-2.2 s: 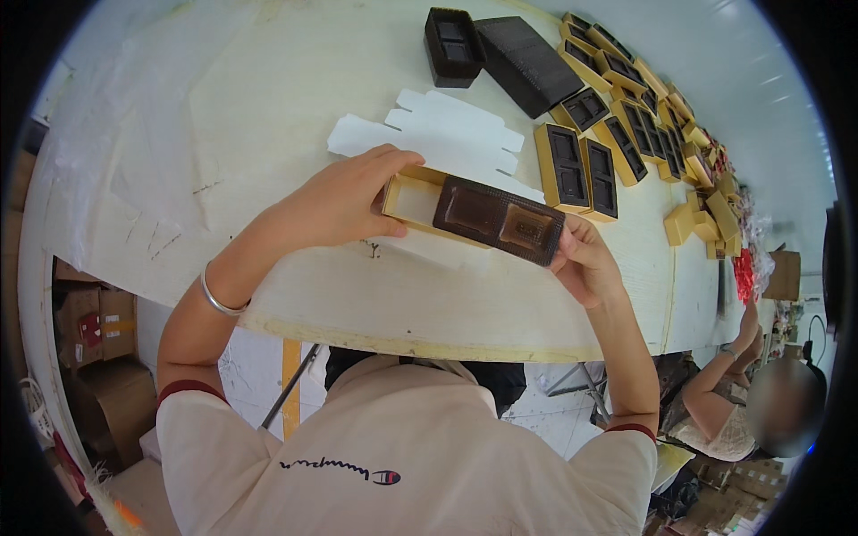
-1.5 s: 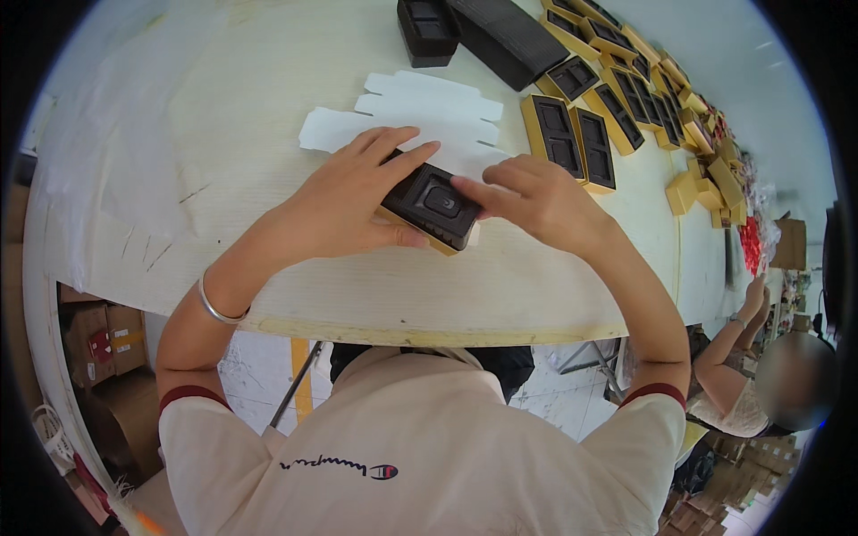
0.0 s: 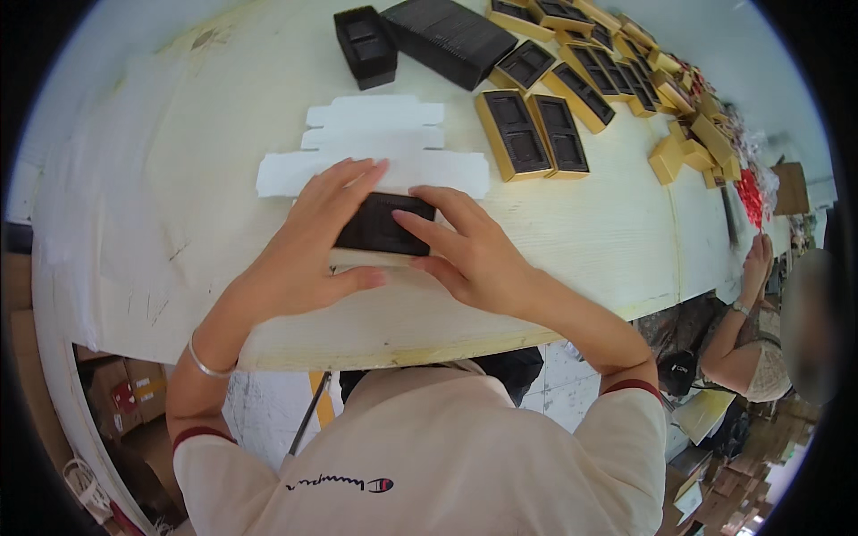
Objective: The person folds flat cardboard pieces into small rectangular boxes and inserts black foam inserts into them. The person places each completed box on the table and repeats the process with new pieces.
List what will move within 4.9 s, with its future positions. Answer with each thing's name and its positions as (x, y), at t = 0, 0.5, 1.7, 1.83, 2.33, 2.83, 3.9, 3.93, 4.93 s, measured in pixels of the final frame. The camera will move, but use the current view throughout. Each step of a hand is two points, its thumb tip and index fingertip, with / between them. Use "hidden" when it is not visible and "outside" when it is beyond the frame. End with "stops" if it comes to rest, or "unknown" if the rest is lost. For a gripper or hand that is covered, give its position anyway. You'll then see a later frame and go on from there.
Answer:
gold cardboard box: (382, 236) (620, 177) (609, 177) stops
black tray insert: (383, 222) (624, 176) (615, 175) stops
gold and white cardboard box: (373, 154) (373, 154) (364, 195) (364, 195) (368, 189) (370, 178) (364, 201) (363, 200) (350, 175)
right hand: (427, 264)/(409, 217) (629, 203)/(644, 184) (443, 255)/(429, 224) (440, 244)/(431, 220) (421, 234)/(409, 216) (407, 188)/(406, 188) (435, 233)/(427, 215) (429, 229)/(422, 209) (390, 188)/(383, 185)

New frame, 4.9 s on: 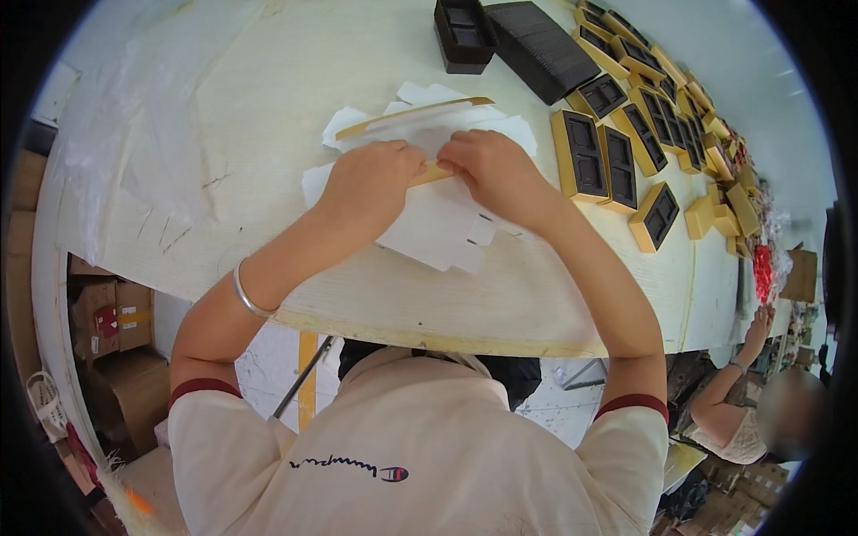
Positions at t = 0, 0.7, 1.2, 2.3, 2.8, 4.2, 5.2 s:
gold and white cardboard box: (424, 150) (428, 176) (448, 192) (443, 170) (441, 173) (436, 194) (434, 183)
left hand: (413, 180)/(410, 172) (394, 162)/(429, 144) (425, 246)/(435, 216) (450, 227)/(442, 193) (445, 239)/(434, 227) (438, 252)/(432, 243) (428, 241)/(422, 231)
right hand: (456, 173)/(449, 169) (460, 221)/(445, 204) (461, 244)/(468, 225) (458, 235)/(458, 210) (460, 243)/(451, 228) (455, 264)/(456, 237) (452, 249)/(445, 237)

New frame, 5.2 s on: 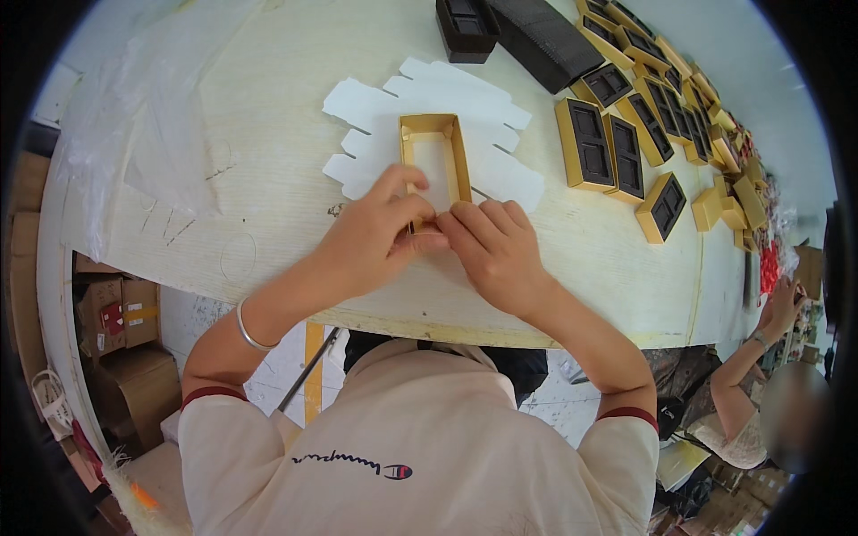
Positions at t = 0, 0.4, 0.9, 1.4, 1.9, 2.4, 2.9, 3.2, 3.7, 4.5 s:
gold and white cardboard box: (436, 172) (429, 170) (444, 170) (450, 169) (441, 178) (447, 190) (432, 197) (431, 199) (424, 195) (409, 189)
black tray insert: (466, 21) (466, 21) (466, 21) (471, 16) (517, 179) (463, 180) (439, 185) (437, 189) (428, 187) (415, 182)
left hand: (430, 230)/(424, 220) (427, 225)/(432, 185) (406, 208)/(409, 141) (414, 212)/(413, 136) (411, 217)/(415, 135) (403, 211)/(421, 143) (420, 226)/(450, 142) (431, 237)/(460, 154) (420, 229)/(454, 159) (395, 236)/(430, 139)
right hand: (454, 238)/(447, 226) (469, 238)/(463, 236) (511, 80)/(498, 55) (483, 37)/(494, 32) (593, 176)/(585, 192) (537, 190)/(525, 166) (493, 222)/(477, 185) (491, 220)/(468, 193) (491, 215)/(468, 189) (435, 270)/(453, 184)

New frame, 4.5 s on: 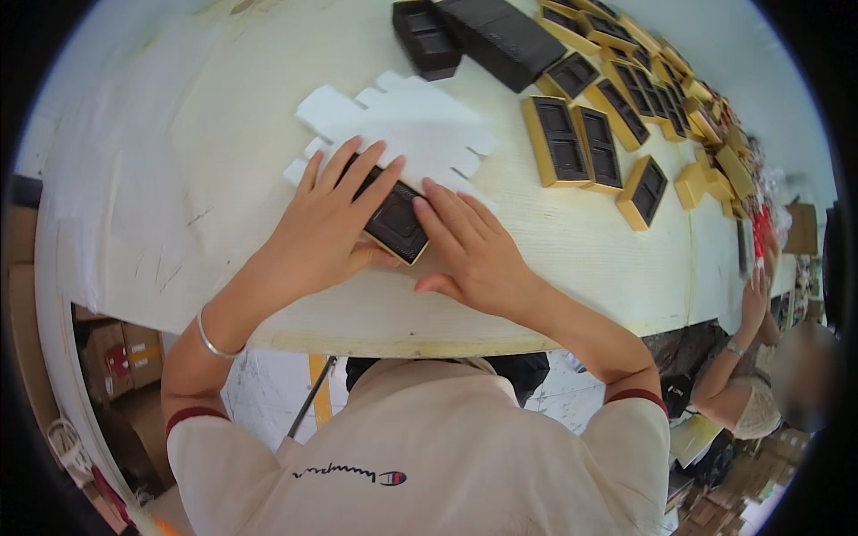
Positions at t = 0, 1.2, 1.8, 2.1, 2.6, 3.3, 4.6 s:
gold and white cardboard box: (381, 214) (643, 198) stops
black tray insert: (385, 208) (650, 196) stops
gold and white cardboard box: (402, 145) (404, 192) (404, 176) (402, 177) (407, 158) (409, 208) (412, 186)
left hand: (375, 260)/(396, 160) (364, 283)/(375, 228) (380, 210)/(382, 194) (383, 234)/(382, 216) (383, 176)/(374, 163) (395, 172)/(397, 157) (397, 215)/(388, 213)
right hand: (418, 289)/(424, 203) (464, 279)/(472, 237) (445, 213)/(446, 197) (451, 232)/(446, 217) (429, 179)/(441, 181) (484, 259)/(474, 248) (436, 217)/(446, 212)

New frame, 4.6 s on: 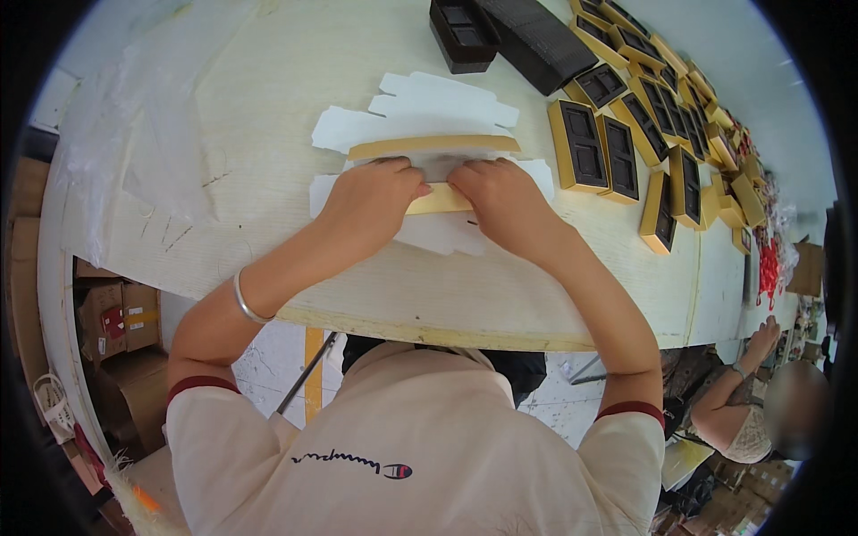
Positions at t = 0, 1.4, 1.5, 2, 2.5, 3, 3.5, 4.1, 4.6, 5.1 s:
gold and white cardboard box: (433, 174) (435, 195) (431, 191) (426, 193) (424, 188) (424, 171) (440, 177) (415, 192) (407, 180) (400, 186)
left hand: (417, 199)/(408, 196) (401, 260)/(423, 221) (417, 256)/(431, 213) (429, 239)/(421, 225) (420, 238)/(414, 233) (424, 211)/(427, 201) (402, 232)/(405, 219) (394, 247)/(396, 215) (418, 239)/(408, 227) (405, 250)/(397, 245)
right hand: (455, 205)/(465, 201) (450, 242)/(455, 233) (445, 241)/(452, 231) (455, 256)/(437, 202) (455, 290)/(433, 233) (447, 226)/(448, 208) (455, 224)/(452, 210) (467, 220)/(448, 195) (438, 230)/(447, 221) (445, 286)/(427, 254)

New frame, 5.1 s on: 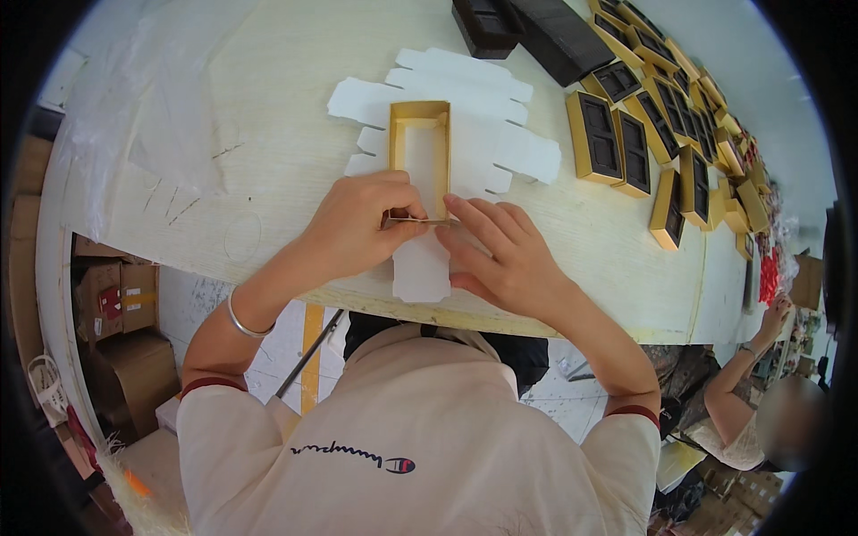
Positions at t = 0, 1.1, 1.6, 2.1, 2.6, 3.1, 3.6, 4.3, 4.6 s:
gold and white cardboard box: (420, 163) (429, 152) (452, 153) (451, 163) (453, 175) (447, 161) (448, 156) (431, 160) (423, 161)
black tray insert: (485, 19) (485, 19) (484, 12) outside (499, 171) (457, 150) (455, 147) (438, 152) (431, 153)
left hand: (421, 228)/(412, 223) (420, 220)/(404, 206) (421, 200)/(438, 150) (407, 205)/(412, 126) (412, 201)/(447, 128) (458, 203)/(481, 124) (448, 199)/(480, 132) (418, 208)/(453, 141) (436, 198)/(463, 135)
right hand: (460, 267)/(446, 232) (467, 217)/(448, 193) (501, 44)/(502, 31) (547, 4)/(549, 8) (566, 171)/(559, 189) (507, 191)/(492, 159) (515, 188)/(486, 155) (502, 194)/(468, 174) (486, 216)/(461, 174)

